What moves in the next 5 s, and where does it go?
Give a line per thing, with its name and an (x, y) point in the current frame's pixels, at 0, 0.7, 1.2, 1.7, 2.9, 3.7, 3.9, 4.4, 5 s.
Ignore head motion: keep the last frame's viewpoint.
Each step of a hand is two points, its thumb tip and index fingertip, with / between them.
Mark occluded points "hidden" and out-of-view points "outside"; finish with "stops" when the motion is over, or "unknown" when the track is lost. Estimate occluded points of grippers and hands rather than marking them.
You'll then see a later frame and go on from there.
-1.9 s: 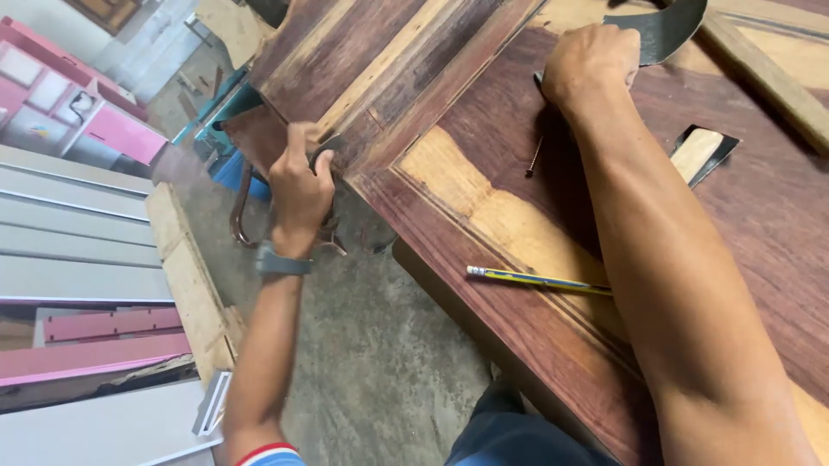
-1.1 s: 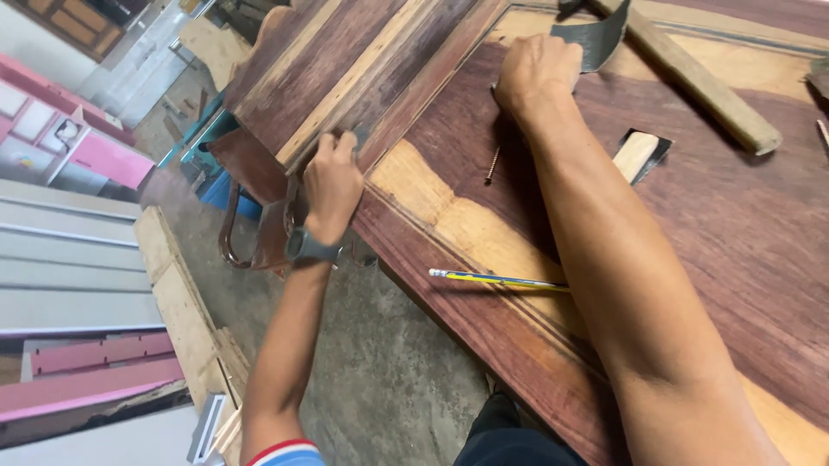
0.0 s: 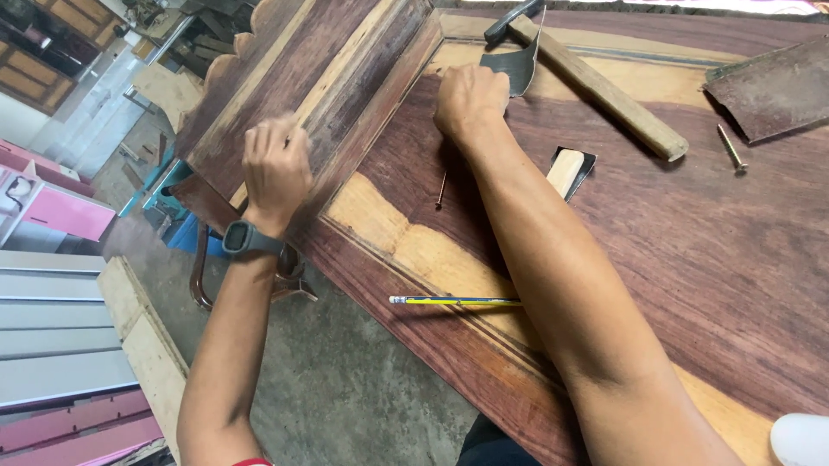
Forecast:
small folded gray sandpaper piece: hidden (337, 119) (347, 98) (345, 101) hidden hidden hidden (304, 164) (317, 143)
left hand: (303, 135)/(301, 141) (334, 140)/(333, 113) (346, 122)/(342, 95) (345, 116)/(345, 99) (337, 129)/(337, 106) (331, 152)/(329, 121) (324, 164)/(324, 135) (298, 173)/(308, 161) (316, 160)/(315, 140)

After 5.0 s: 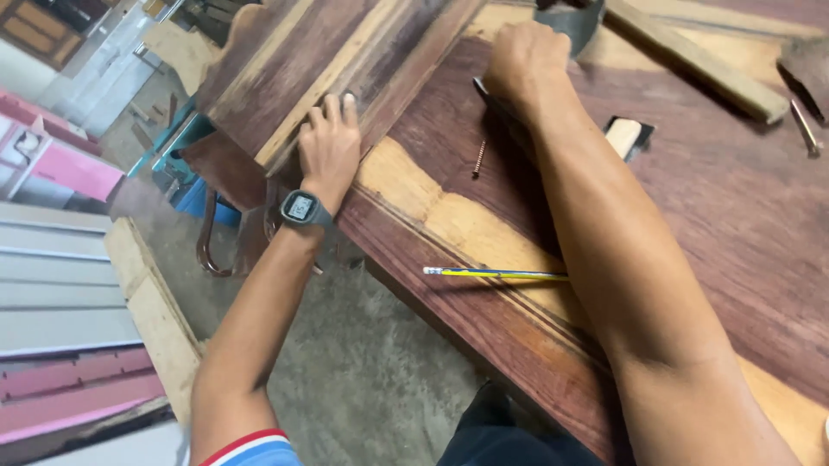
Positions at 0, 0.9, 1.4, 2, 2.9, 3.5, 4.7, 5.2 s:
small folded gray sandpaper piece: (347, 97) (287, 170) (306, 160) (294, 175) (308, 166) (294, 174) (323, 117) (320, 127)
left hand: (345, 115)/(346, 94) (277, 184)/(294, 164) (298, 171)/(311, 154) (276, 186)/(297, 167) (324, 186)/(326, 178) (278, 188)/(300, 163) (319, 138)/(328, 127) (334, 142)/(328, 120)
right hand: (497, 68)/(505, 56) (509, 61)/(520, 45) (508, 65)/(520, 53) (513, 71)/(523, 60) (511, 62)/(523, 45) (508, 65)/(521, 47) (509, 61)/(514, 50) (508, 58)/(514, 47)

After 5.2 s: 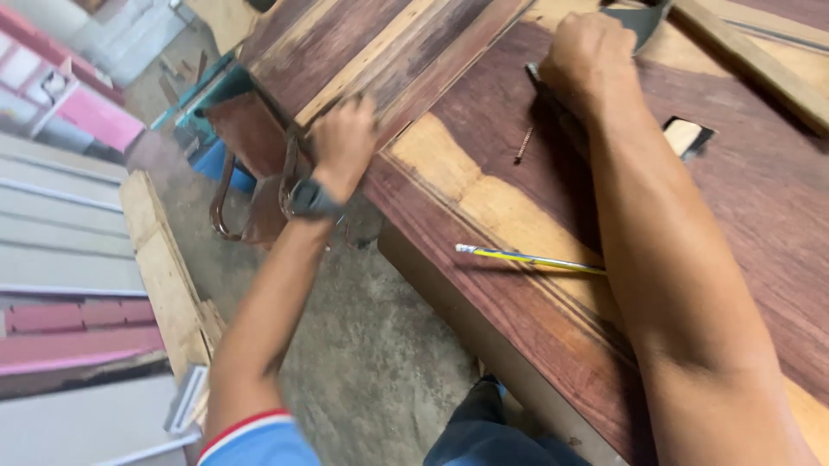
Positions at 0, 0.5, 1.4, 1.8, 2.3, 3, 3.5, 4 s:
small folded gray sandpaper piece: (362, 101) (358, 111) hidden hidden (347, 53) (396, 66) (413, 57) (386, 101)
left hand: (373, 118)/(369, 95) (339, 132)/(351, 127) (358, 108)/(366, 100) (362, 112)/(365, 79) (347, 48)/(333, 30) (316, 91)/(323, 78) (293, 101)/(318, 86) (291, 103)/(319, 86)
right hand: (563, 55)/(570, 44) (553, 58)/(566, 44) (551, 55)/(561, 57) (558, 54)/(566, 51) (459, 7)/(488, 15) (397, 63)/(405, 77) (396, 60)/(420, 66) (390, 88)/(400, 93)

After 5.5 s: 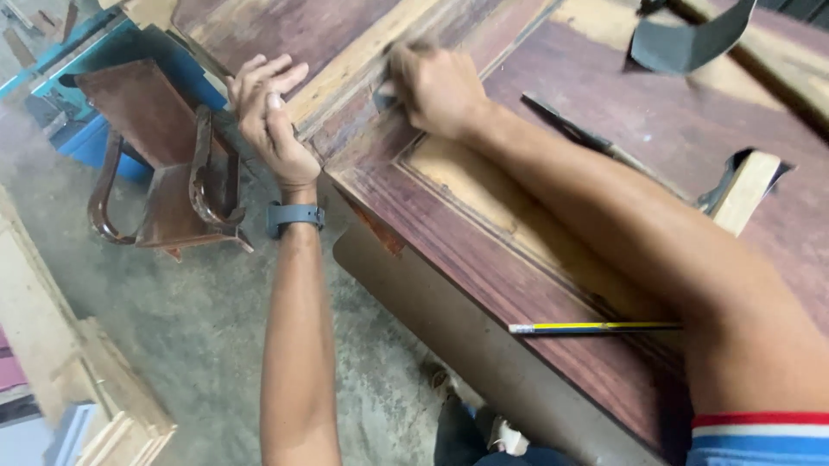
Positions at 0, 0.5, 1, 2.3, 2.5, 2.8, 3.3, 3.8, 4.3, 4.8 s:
small folded gray sandpaper piece: (385, 98) (449, 36) (497, 30) (388, 108) (381, 108) (368, 104) (399, 79) (390, 110) (425, 63) (391, 107)
left hand: (272, 98)/(306, 76) (269, 99)/(304, 77) (259, 99)/(300, 77) (265, 110)/(291, 85) (258, 108)/(284, 85) (249, 108)/(279, 87) (245, 110)/(278, 83) (246, 112)/(283, 84) (245, 101)/(282, 84) (320, 34)/outside
right hand: (402, 79)/(401, 77) (459, 45)/(466, 35) (487, 26)/(492, 19) (377, 88)/(389, 70) (363, 102)/(380, 83) (348, 104)/(364, 82) (384, 78)/(398, 62) (377, 105)/(391, 86) (418, 67)/(434, 47) (379, 105)/(400, 79)

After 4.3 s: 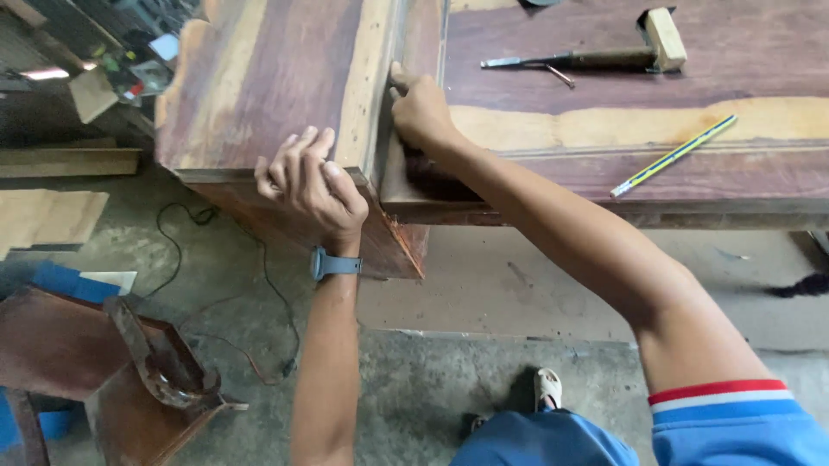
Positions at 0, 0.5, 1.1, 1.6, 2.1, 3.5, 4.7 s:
small folded gray sandpaper piece: (395, 87) (399, 127) (402, 99) (400, 126) hidden (404, 88) (410, 34)
left hand: (328, 160)/(336, 137) (332, 90)/(311, 61) (333, 85)/(311, 56) (334, 85)/(311, 53) (332, 81)/(312, 48) (335, 79)/(312, 54) (338, 77)/(313, 52)
right hand: (395, 91)/(393, 73) (394, 129)/(391, 104) (398, 104)/(386, 96) (398, 117)/(384, 120) (404, 97)/(391, 105) (404, 91)/(392, 79) (420, 51)/(400, 23)

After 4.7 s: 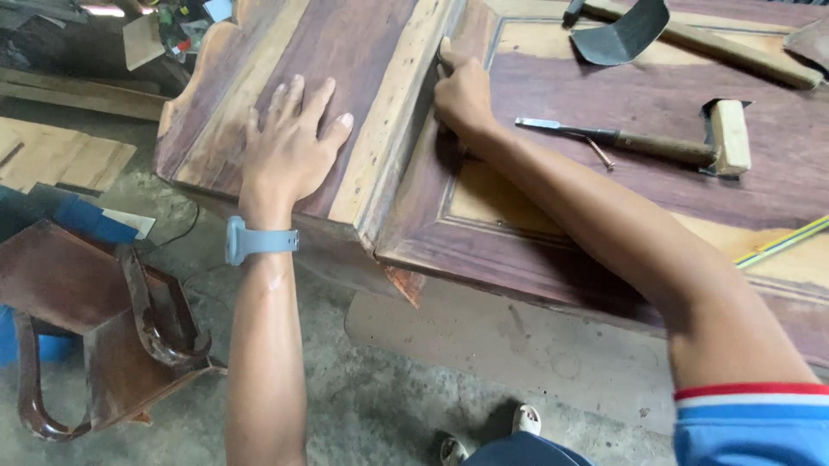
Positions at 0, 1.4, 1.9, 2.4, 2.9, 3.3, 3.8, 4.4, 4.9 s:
small folded gray sandpaper piece: (443, 67) (447, 39) (456, 25) (466, 1) outside outside (461, 12) (459, 29) (460, 20)
right hand: (450, 87)/(435, 53) (452, 45)/(448, 21) (459, 22)/(450, 9) (464, 11)/outside outside outside (467, 21)/outside (462, 44)/(465, 17) (472, 36)/(451, 34)

